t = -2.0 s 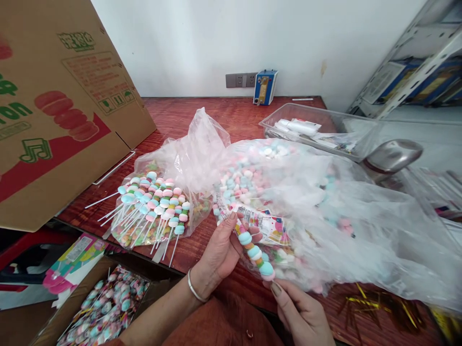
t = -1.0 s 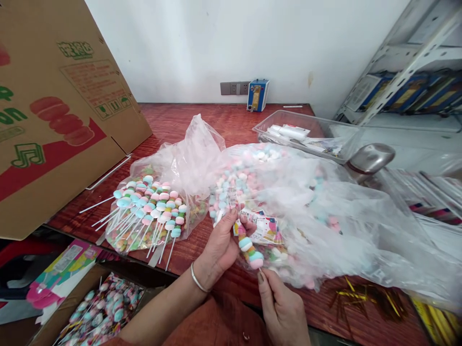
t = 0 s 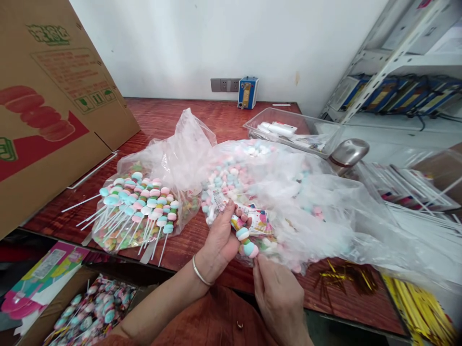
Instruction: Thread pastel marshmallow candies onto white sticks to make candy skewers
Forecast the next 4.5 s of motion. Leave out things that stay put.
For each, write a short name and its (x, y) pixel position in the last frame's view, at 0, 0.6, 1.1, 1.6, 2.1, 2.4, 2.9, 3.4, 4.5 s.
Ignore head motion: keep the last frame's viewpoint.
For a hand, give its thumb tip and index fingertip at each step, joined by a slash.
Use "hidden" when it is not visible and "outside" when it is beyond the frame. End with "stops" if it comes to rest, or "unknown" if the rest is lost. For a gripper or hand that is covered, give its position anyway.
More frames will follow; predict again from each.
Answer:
left hand: (233, 199)/(235, 208) (236, 206)/(240, 206) (233, 207)/(240, 215) (235, 208)/(240, 208) (233, 209)/(243, 215) (241, 213)/(251, 218) (237, 201)/(241, 208) (242, 206)/(247, 216) (236, 202)/(237, 202)
right hand: (257, 264)/(253, 259) (257, 253)/(249, 266) (259, 260)/(251, 263) (256, 260)/(251, 265) (253, 262)/(249, 271) (256, 255)/(250, 265) (255, 260)/(244, 262) (256, 253)/(248, 264) (253, 256)/(245, 267)

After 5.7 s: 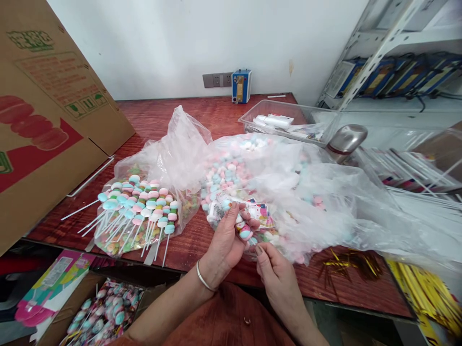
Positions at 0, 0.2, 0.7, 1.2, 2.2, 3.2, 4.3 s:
pastel marshmallow skewer: (243, 229) (244, 223) (247, 226) (245, 221) (246, 224) (254, 215) (243, 205)
clear printed candy wrapper: (235, 215) (238, 215) (241, 217) (242, 216) (244, 217) (254, 212) (242, 203)
left hand: (238, 202)/(243, 206) (250, 212)/(245, 204) (247, 213)/(250, 210) (258, 229)/(249, 207) (253, 218)/(254, 210) (260, 232)/(256, 204) (255, 223)/(271, 227)
right hand: (256, 247)/(252, 258) (262, 250)/(255, 256) (263, 250)/(259, 263) (260, 249)/(256, 264) (259, 247)/(258, 230) (262, 240)/(256, 237) (255, 240)/(249, 248)

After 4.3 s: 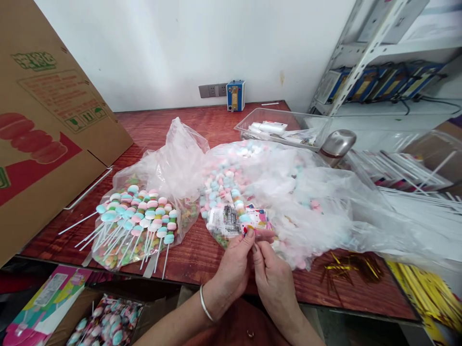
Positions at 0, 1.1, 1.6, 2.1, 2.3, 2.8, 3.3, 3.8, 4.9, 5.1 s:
pastel marshmallow skewer: (242, 211) (240, 215) (245, 218) (233, 218) (250, 232) (276, 253) (276, 245) (275, 240) (261, 219) (254, 217)
clear printed candy wrapper: (241, 210) (238, 213) (245, 217) (233, 218) (250, 232) (276, 253) (278, 245) (276, 239) (261, 217) (254, 215)
gold twist tie: hidden hidden hidden hidden hidden (319, 274) (255, 251) (257, 251) (251, 243) (249, 243)
left hand: (255, 229)/(270, 233) (251, 229)/(261, 229) (257, 247)/(264, 242) (246, 244)/(244, 244) (247, 249)/(245, 249) (247, 249)/(257, 251) (249, 253)/(254, 238) (251, 246)/(258, 242) (252, 239)/(255, 241) (252, 241)/(251, 239)
right hand: (256, 246)/(250, 255) (262, 247)/(253, 241) (261, 248)/(256, 263) (330, 291)/(324, 286) (347, 298)/(342, 302) (318, 285)/(313, 286) (258, 260)/(255, 266) (261, 253)/(261, 261) (254, 248)/(255, 251) (252, 245)/(253, 242)

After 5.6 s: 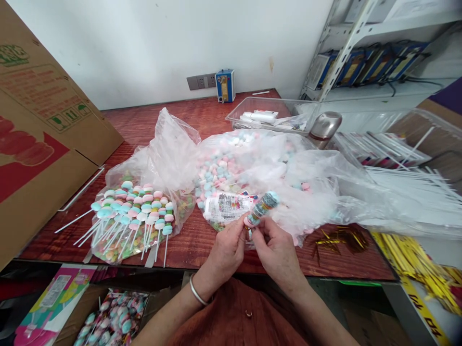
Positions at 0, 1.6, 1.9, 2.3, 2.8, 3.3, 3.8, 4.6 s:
pastel marshmallow skewer: (259, 211) (232, 280) (222, 237) (183, 268) hidden hidden hidden hidden
clear printed candy wrapper: (261, 210) (232, 280) (221, 236) (183, 268) hidden hidden hidden hidden
clear printed candy wrapper: (230, 207) (230, 207) (230, 207) (230, 207) (235, 208) (233, 208) (232, 205) (240, 206)
left hand: (249, 230)/(256, 227) (191, 235)/(259, 242) (234, 253)/(253, 218) (171, 276)/(180, 258) unknown
right hand: (253, 226)/(252, 232) (246, 248)/(250, 259) unknown

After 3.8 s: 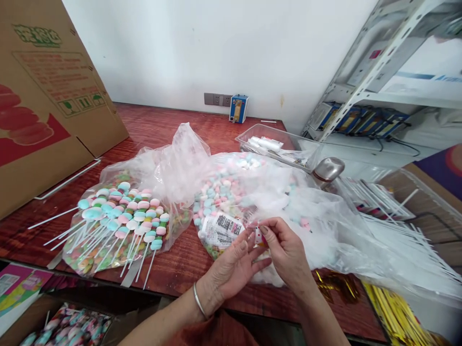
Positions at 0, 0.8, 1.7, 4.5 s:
clear printed candy wrapper: (232, 230) (240, 233) (241, 235) outside
left hand: (248, 241)/(254, 229) (251, 239)/(243, 235) (246, 237)/(237, 239) outside
right hand: (263, 226)/(259, 228) (267, 250)/(266, 261) (271, 260)/(256, 251) (75, 232)/(87, 245)

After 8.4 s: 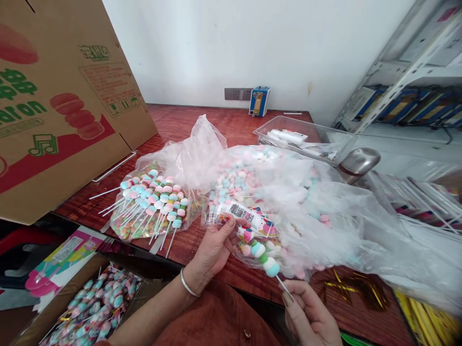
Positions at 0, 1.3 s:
clear printed candy wrapper: (230, 224) (239, 218)
pastel marshmallow skewer: (261, 255) (250, 242)
left hand: (235, 220)/(237, 222) (243, 223)/(254, 229)
right hand: (283, 293)/(277, 292) (261, 269)/(255, 278)

